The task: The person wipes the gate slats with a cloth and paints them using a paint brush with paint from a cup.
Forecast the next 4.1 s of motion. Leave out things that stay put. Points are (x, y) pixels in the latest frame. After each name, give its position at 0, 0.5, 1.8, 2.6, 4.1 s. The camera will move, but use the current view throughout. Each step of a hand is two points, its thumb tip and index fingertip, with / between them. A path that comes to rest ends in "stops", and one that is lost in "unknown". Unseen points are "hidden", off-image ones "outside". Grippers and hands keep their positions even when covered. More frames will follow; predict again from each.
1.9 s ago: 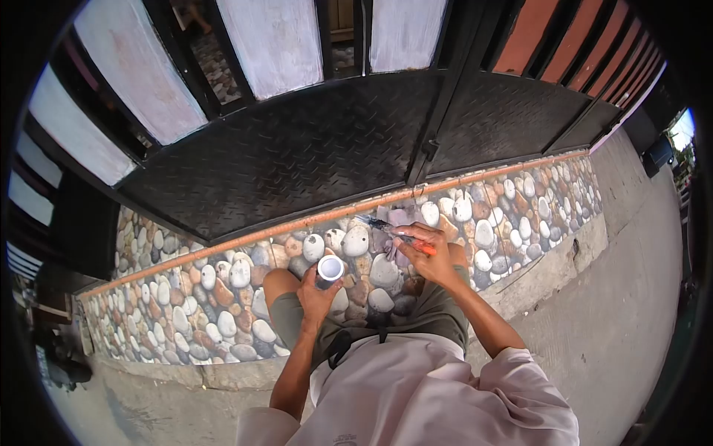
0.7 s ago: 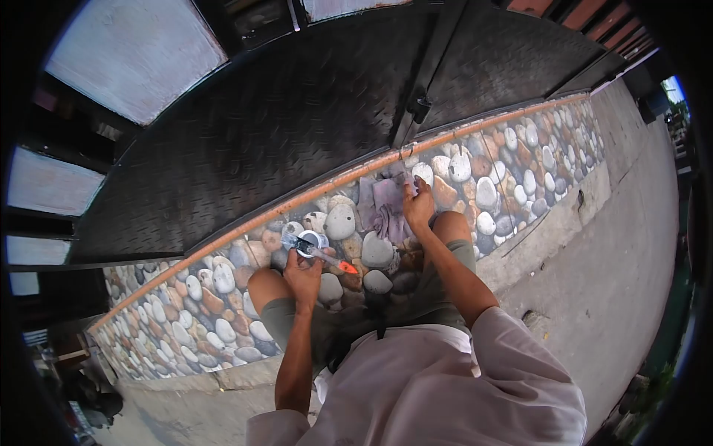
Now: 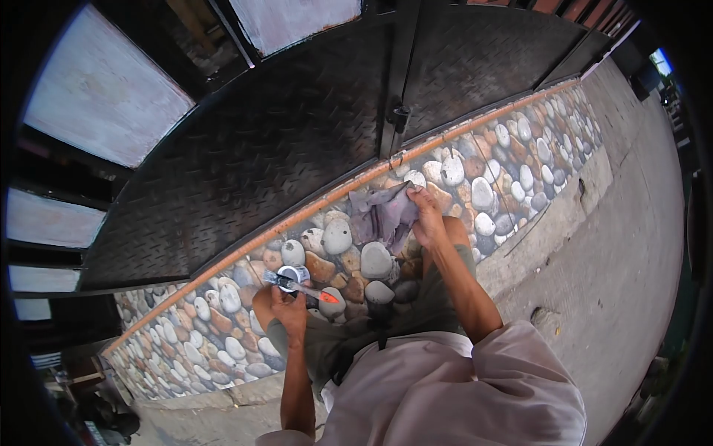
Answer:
small white paint cup: (290, 279) (290, 279) (297, 252) stops
paint brush with orange-tipped handle: (303, 289) (302, 288) (309, 258) stops
stained grey-purple cloth: (383, 215) (381, 216) (376, 214) (406, 236) (326, 31)
left hand: (302, 289)/(292, 280) (305, 285)/(292, 278) (322, 273)/(301, 265) (384, 215)/(385, 215) (269, 291)/(251, 293)
right hand: (410, 191)/(408, 188) (410, 185)/(411, 180) (398, 209)/(397, 208) (401, 223)/(397, 223) (302, 70)/(303, 45)

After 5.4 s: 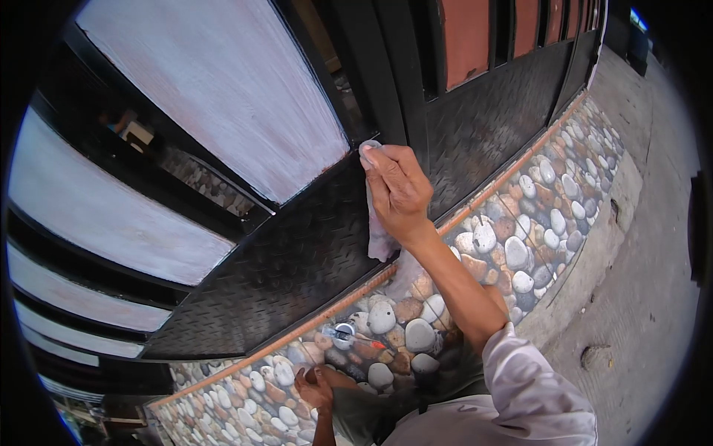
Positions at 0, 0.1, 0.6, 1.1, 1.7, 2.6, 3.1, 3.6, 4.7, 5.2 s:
small white paint cup: (344, 334) (344, 334) (344, 334) (344, 334) (344, 334) (344, 334) (332, 375) (327, 413) (332, 391) (334, 386)
paint brush with orange-tipped handle: (355, 339) (355, 339) (355, 339) (355, 339) (355, 339) (353, 340) (342, 384) (339, 421) (341, 400) (346, 396)
stained grey-purple cloth: (381, 229) (381, 226) (397, 229) (408, 237) (436, 278) (433, 298) (441, 274) (421, 180) (367, 134) (360, 134)
left hand: (319, 368)/(302, 369) (319, 369)/(303, 370) (320, 370)/(304, 370) (314, 374)/(311, 372) (370, 361)/(351, 357) (359, 334)/(341, 335) (347, 377)/(328, 374) (346, 411)/(327, 410) (348, 392)/(329, 389) (351, 388)/(332, 386)
right hand: (365, 166)/(364, 146) (364, 157)/(361, 142) (359, 154)/(351, 135) (391, 132)/(387, 112) (449, 253)/(450, 250) (444, 278)/(440, 275) (422, 130)/(414, 111) unknown

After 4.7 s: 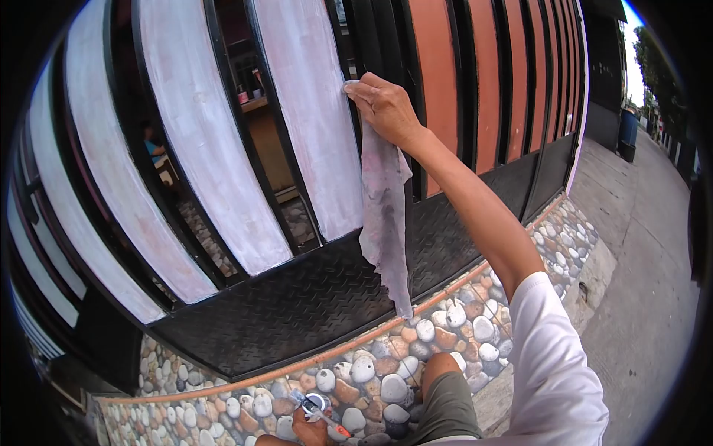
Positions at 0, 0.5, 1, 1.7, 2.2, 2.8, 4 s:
small white paint cup: (314, 406) (316, 403) (320, 404) (323, 411) (331, 373) (319, 350) hidden
paint brush with orange-tipped handle: (321, 415) (325, 413) (327, 414) (330, 421) (332, 387) (314, 380) hidden
stained grey-purple cloth: (384, 206) (382, 205) (380, 204) (404, 317) (400, 324) (408, 327) outside
left hand: (327, 411)/(311, 406) (330, 409)/(314, 404) (339, 407)/(321, 402) (338, 415)/(320, 410) (343, 387)/(327, 380) (339, 388)/(310, 369) unknown
right hand: (351, 95)/(345, 86) (347, 85)/(343, 78) (348, 90)/(345, 83) (396, 274)/(394, 270) (400, 302)/(402, 302) (416, 331)/(417, 325) outside

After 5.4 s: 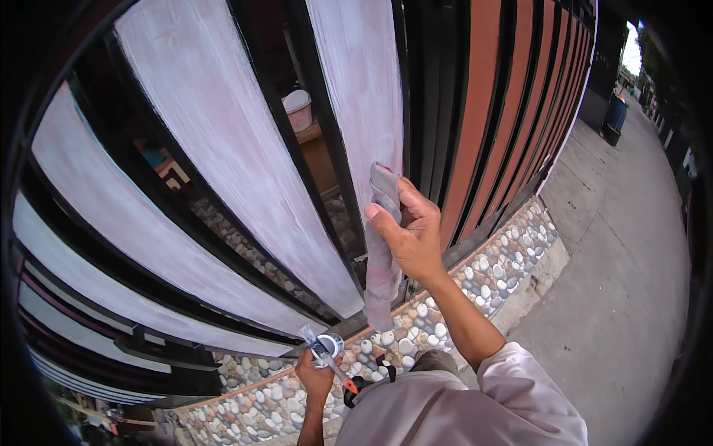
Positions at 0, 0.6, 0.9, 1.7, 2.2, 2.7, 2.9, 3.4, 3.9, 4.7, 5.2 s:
stained grey-purple cloth: (381, 254) (402, 300) (401, 309) (387, 286) (370, 236) (371, 222) (376, 210) (378, 219) (370, 192) (375, 176) (389, 277)
right hand: (369, 205)/(374, 170) (400, 257)/(402, 246) (399, 280)/(396, 263) (374, 220)/(381, 220) (341, 138)/(356, 139) (335, 126)/(348, 126) (339, 107)/(349, 107) (338, 125)/(347, 122) (326, 91)/(336, 86) (319, 45)/(332, 39) (377, 223)/(382, 222)

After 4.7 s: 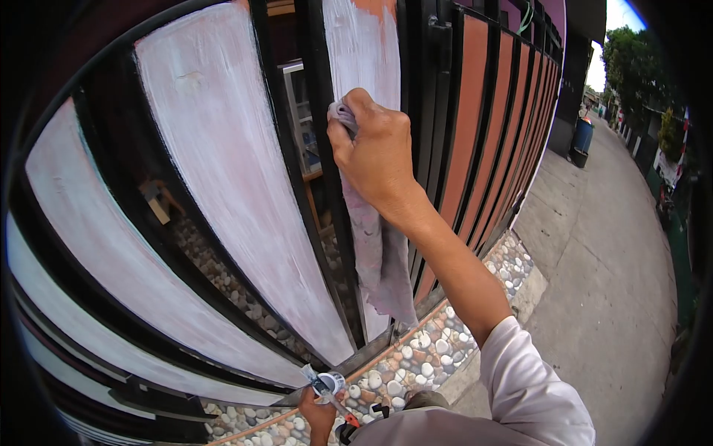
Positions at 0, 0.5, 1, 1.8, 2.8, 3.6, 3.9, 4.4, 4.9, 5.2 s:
small white paint cup: (329, 386) (326, 387) (331, 386) (360, 373) (364, 375) (383, 358) (395, 348) (390, 353) (383, 356) (383, 360)
paint brush with orange-tipped handle: (331, 398) (331, 400) (334, 400) (365, 388) (370, 390) (388, 372) (398, 359) (402, 359) (419, 349) (408, 352)
stained grey-purple cloth: (374, 234) (380, 322) (400, 353) (421, 348) (426, 331) (426, 362) stops
left hand: (342, 392)/(325, 386) (339, 392)/(323, 388) (342, 391)/(327, 385) (372, 378)/(357, 371) (378, 379)/(363, 377) (394, 363)/(382, 357) (407, 356)/(391, 349) (395, 365)/(382, 350) (388, 367)/(369, 350) (387, 371)/(369, 353)
right hand: (336, 119)/(347, 114) (372, 274)/(375, 273) (402, 331)/(405, 328) (428, 330)/(427, 325) (440, 315)/(441, 310) (426, 352)/(420, 324) (422, 376)/(409, 362) (417, 376)/(403, 363) (416, 353)/(419, 347) (403, 354)/(407, 347)

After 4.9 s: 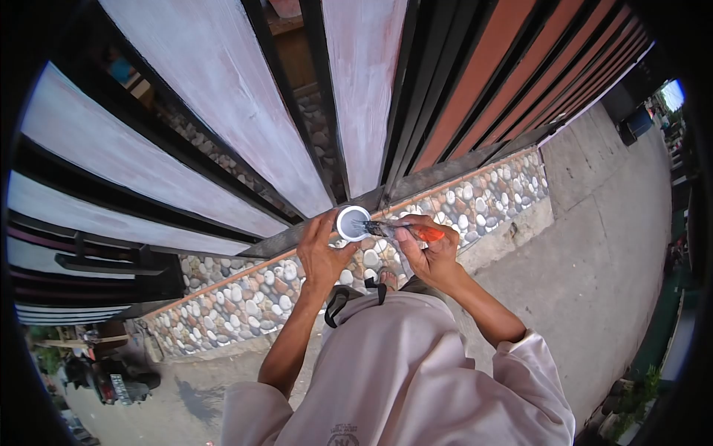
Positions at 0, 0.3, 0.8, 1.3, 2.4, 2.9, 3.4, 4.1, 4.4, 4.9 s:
small white paint cup: (353, 223) (353, 228) (353, 227) (354, 216) (331, 238) (333, 238) (332, 237) (337, 244) stops
paint brush with orange-tipped handle: (399, 230) (383, 228) (391, 223) (413, 214) (421, 123) (429, 120) (471, 37) (409, 153) (409, 172) (449, 109)
left hand: (356, 240)/(336, 211) (354, 245)/(336, 215) (354, 244)/(339, 217) (361, 233)/(343, 211) (345, 250)/(327, 241) (348, 250)/(333, 239) (348, 249)/(330, 239) (352, 255)/(334, 245) stops
right hand: (394, 233)/(400, 226) (376, 229)/(384, 221) (385, 222)/(391, 218) (422, 204)/(419, 211) (420, 138)/(428, 122) (423, 123)/(429, 109) (460, 35)/(466, 26) (408, 160)/(411, 150) (407, 178)/(409, 169) (443, 119)/(457, 100)

